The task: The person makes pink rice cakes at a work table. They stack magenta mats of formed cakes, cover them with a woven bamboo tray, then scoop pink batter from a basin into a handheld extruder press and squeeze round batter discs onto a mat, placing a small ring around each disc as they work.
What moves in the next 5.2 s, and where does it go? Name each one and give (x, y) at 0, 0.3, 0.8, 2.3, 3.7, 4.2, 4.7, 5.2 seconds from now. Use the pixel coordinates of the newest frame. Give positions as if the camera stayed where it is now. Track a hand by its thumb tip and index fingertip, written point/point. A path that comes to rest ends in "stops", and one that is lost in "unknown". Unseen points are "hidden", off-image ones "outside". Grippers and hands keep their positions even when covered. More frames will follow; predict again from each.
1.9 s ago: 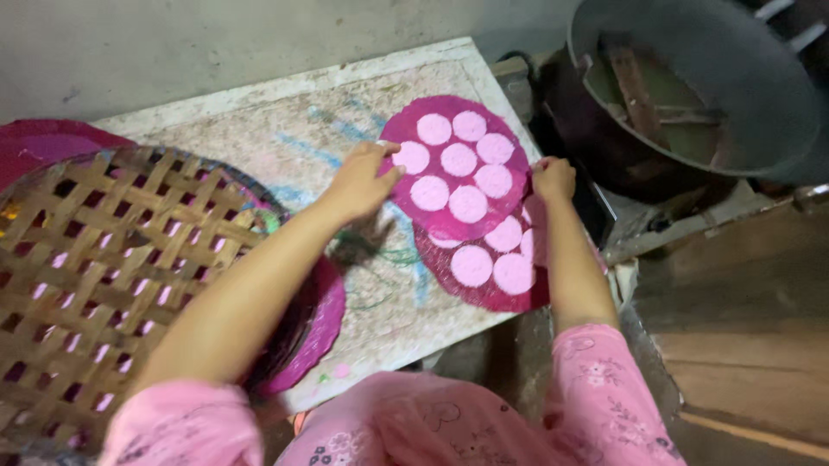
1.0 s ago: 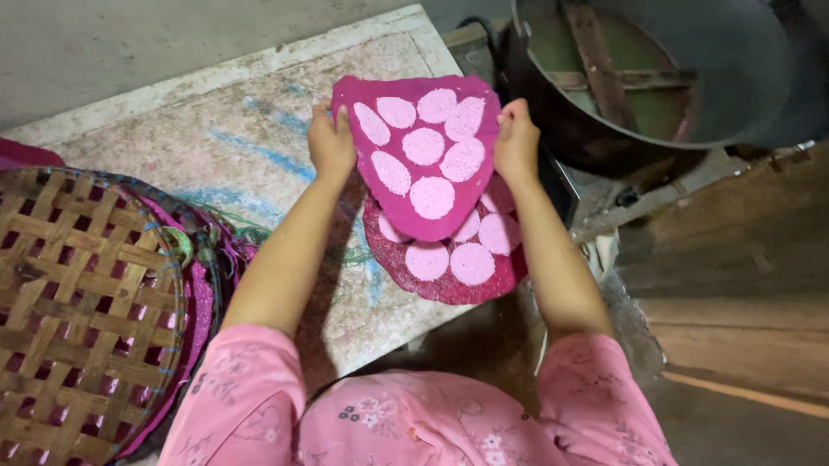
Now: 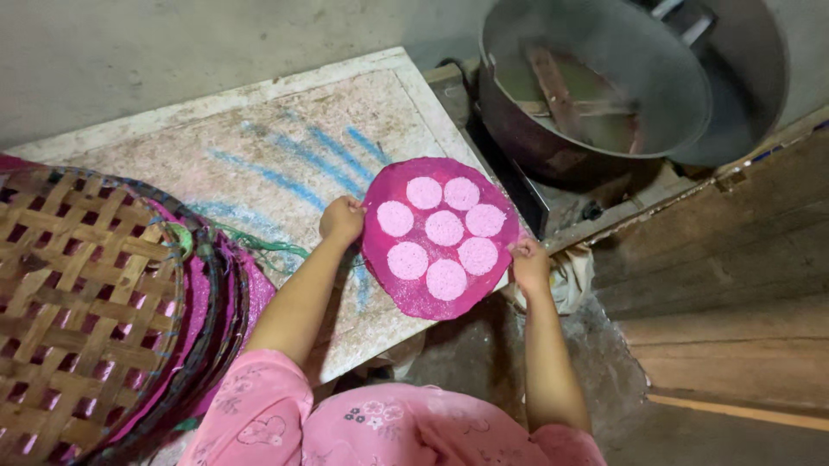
magenta mat with eight pink cakes: (439, 236) (437, 213) (113, 195) (81, 280) (183, 117) outside (589, 19) (591, 57)
stack of bamboo trays with green string handles: (91, 311) (91, 311) (91, 311) (160, 380) (192, 311) (594, 122) (622, 105) (662, 106)
left hand: (368, 206)/(360, 206) (355, 156)/(349, 160) outside outside outside outside outside outside
right hand: (508, 239)/(507, 239) (509, 183)/(505, 179) (191, 87)/(191, 83) (242, 54)/(232, 53) unknown

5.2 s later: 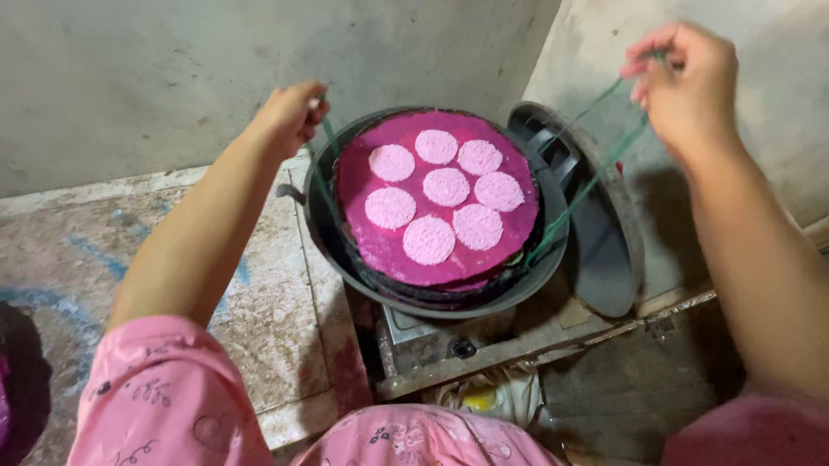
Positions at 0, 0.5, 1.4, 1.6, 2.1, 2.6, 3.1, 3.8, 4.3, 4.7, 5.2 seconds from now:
stack of bamboo trays with green string handles: (438, 278) (460, 270) (460, 270) (460, 270) hidden hidden hidden hidden hidden hidden hidden
large metal pot lid: (596, 220) (596, 220) (595, 186) (558, 178) (451, 195) (444, 206) (435, 209) (359, 219) hidden hidden hidden
empty magenta mat: outside outside outside outside outside outside outside outside outside outside (2, 356)
left hand: (318, 82)/(318, 95) (192, 236)/(186, 232) (230, 267)/(220, 246) (376, 265)/(373, 220) (377, 292)/(369, 263) (374, 288)/(359, 260) (366, 286)/(349, 255) (177, 443)/(144, 415) outside outside outside
right hand: (659, 68)/(641, 59) (752, 276)/(739, 280) (678, 112)/(675, 137) (643, 63)/(643, 85) (443, 107)/(459, 109) (430, 120)/(451, 123) (426, 121)/(444, 115) (270, 386)/(270, 363) outside (57, 371)/(67, 362) (51, 334)/(57, 324)

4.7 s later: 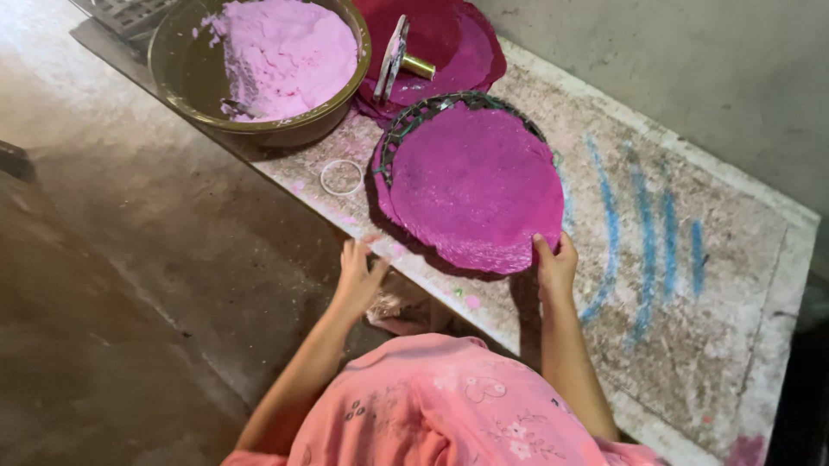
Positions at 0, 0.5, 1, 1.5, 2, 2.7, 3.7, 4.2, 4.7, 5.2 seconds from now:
empty magenta mat: (475, 188) (477, 177) (493, 195) (492, 191) (495, 187) (512, 161) (473, 183) (470, 171) stops
round woven tray with green string: (421, 114) (397, 187) (404, 182) (408, 177) (404, 199) (417, 180) outside outside stops
left hand: (387, 261)/(378, 237) (392, 167)/(378, 151) (396, 164)/(392, 155) (399, 162)/(399, 149) (416, 161)/(413, 160) (407, 136)/(408, 118) outside (391, 174)/(379, 150) (390, 199)/(379, 176) (395, 185)/(385, 179)
right hand: (536, 235)/(540, 232) (542, 203)/(551, 200) (555, 231)/(566, 233) (553, 230)/(571, 231) (569, 214)/(575, 216) (604, 202)/(609, 184) (532, 242)/(549, 231) (540, 211)/(552, 204) (554, 216)/(559, 213) (536, 246)/(560, 239)

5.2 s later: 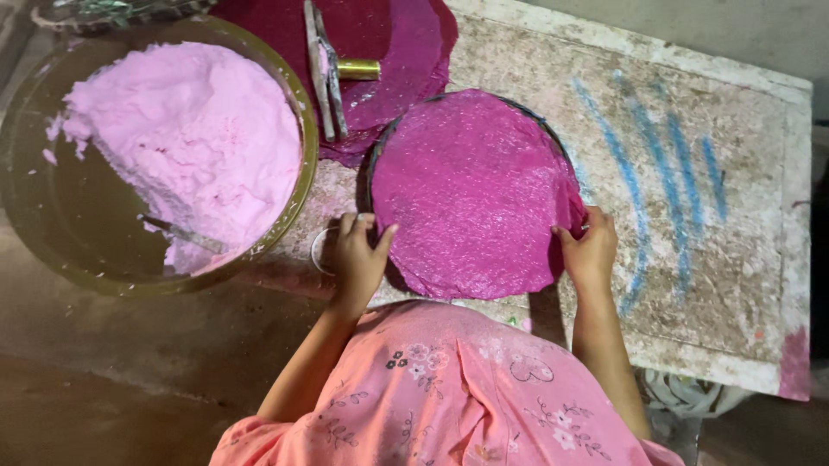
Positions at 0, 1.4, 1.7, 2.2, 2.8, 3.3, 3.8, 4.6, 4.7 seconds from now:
empty magenta mat: (473, 197) (461, 166) stops
small white ring: (329, 251) (329, 251) (378, 228) (407, 208) stops
wood-handled brass extruder press: (332, 69) (332, 69) (332, 69) (332, 69) outside (326, 359) (296, 310) (26, 241) (14, 239)
left hand: (390, 229)/(374, 224) (318, 250)/(308, 247) (354, 229)/(352, 224) (314, 256)/(301, 239) (146, 267)/(65, 252) (328, 326)/(356, 304) (234, 322)/(249, 297) (70, 266)/(68, 242) (65, 270)/(62, 247)
right hand: (556, 229)/(580, 215) (596, 220)/(617, 208) (593, 210)/(610, 199) (370, 131)/(374, 105) (353, 70)/(359, 44) (398, 329)/(368, 273) (446, 301)/(431, 269) (206, 210)/(208, 206) (236, 191)/(242, 186)

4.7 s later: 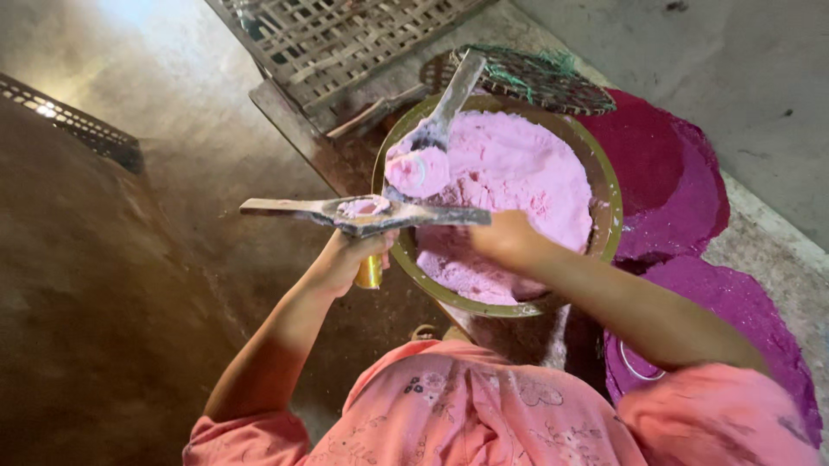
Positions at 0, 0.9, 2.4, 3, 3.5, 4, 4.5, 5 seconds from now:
wood-handled brass extruder press: (380, 201) (447, 158) (357, 170) (366, 186) (364, 185) (365, 186) (370, 163) (482, 226)
metal batter spoon: hidden (502, 190) (509, 212) hidden hidden hidden (548, 193) (527, 214)
left hand: (390, 239)/(392, 220) (466, 197)/(464, 187) (386, 206)/(384, 184) (399, 208)/(397, 199) (397, 208)/(392, 195) (397, 211)/(390, 198) (395, 165)/(373, 137) (490, 253)/(500, 203)
right hand: (479, 238)/(482, 236) (518, 223)/(522, 194) (543, 221)/(520, 197) (462, 224)/(457, 217) (469, 182)/(474, 170) (486, 188)/(475, 160) (566, 215)/(546, 197) (552, 248)/(541, 240)

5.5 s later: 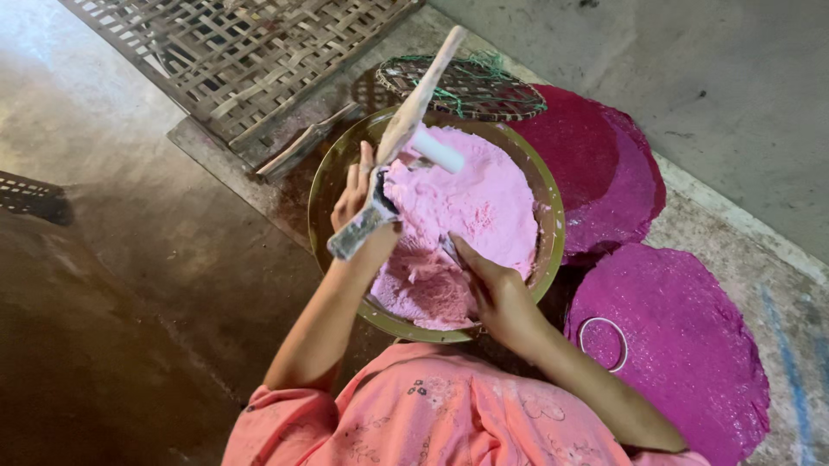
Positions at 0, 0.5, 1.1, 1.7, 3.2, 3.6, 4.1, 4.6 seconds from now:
wood-handled brass extruder press: (389, 181) (399, 182) (409, 234) (391, 214) (406, 223) (384, 185) (386, 175) (375, 195)
metal batter spoon: (451, 250) (465, 246) (460, 249) (456, 220) (438, 230) (440, 233) (442, 236) (519, 160)
left hand: (393, 202)/(376, 153) (394, 192)/(375, 138) (424, 244)/(428, 210) (415, 229)/(409, 187) (417, 227)/(419, 198) (395, 191)/(383, 164) (396, 187)/(368, 138) (372, 242)/(385, 214)
right hand: (473, 283)/(457, 233) (481, 263)/(469, 230) (506, 264)/(502, 257) (518, 248)/(511, 232) (470, 247)/(464, 231) (451, 246)/(441, 209) (460, 259)/(452, 229) (537, 185)/(529, 155)

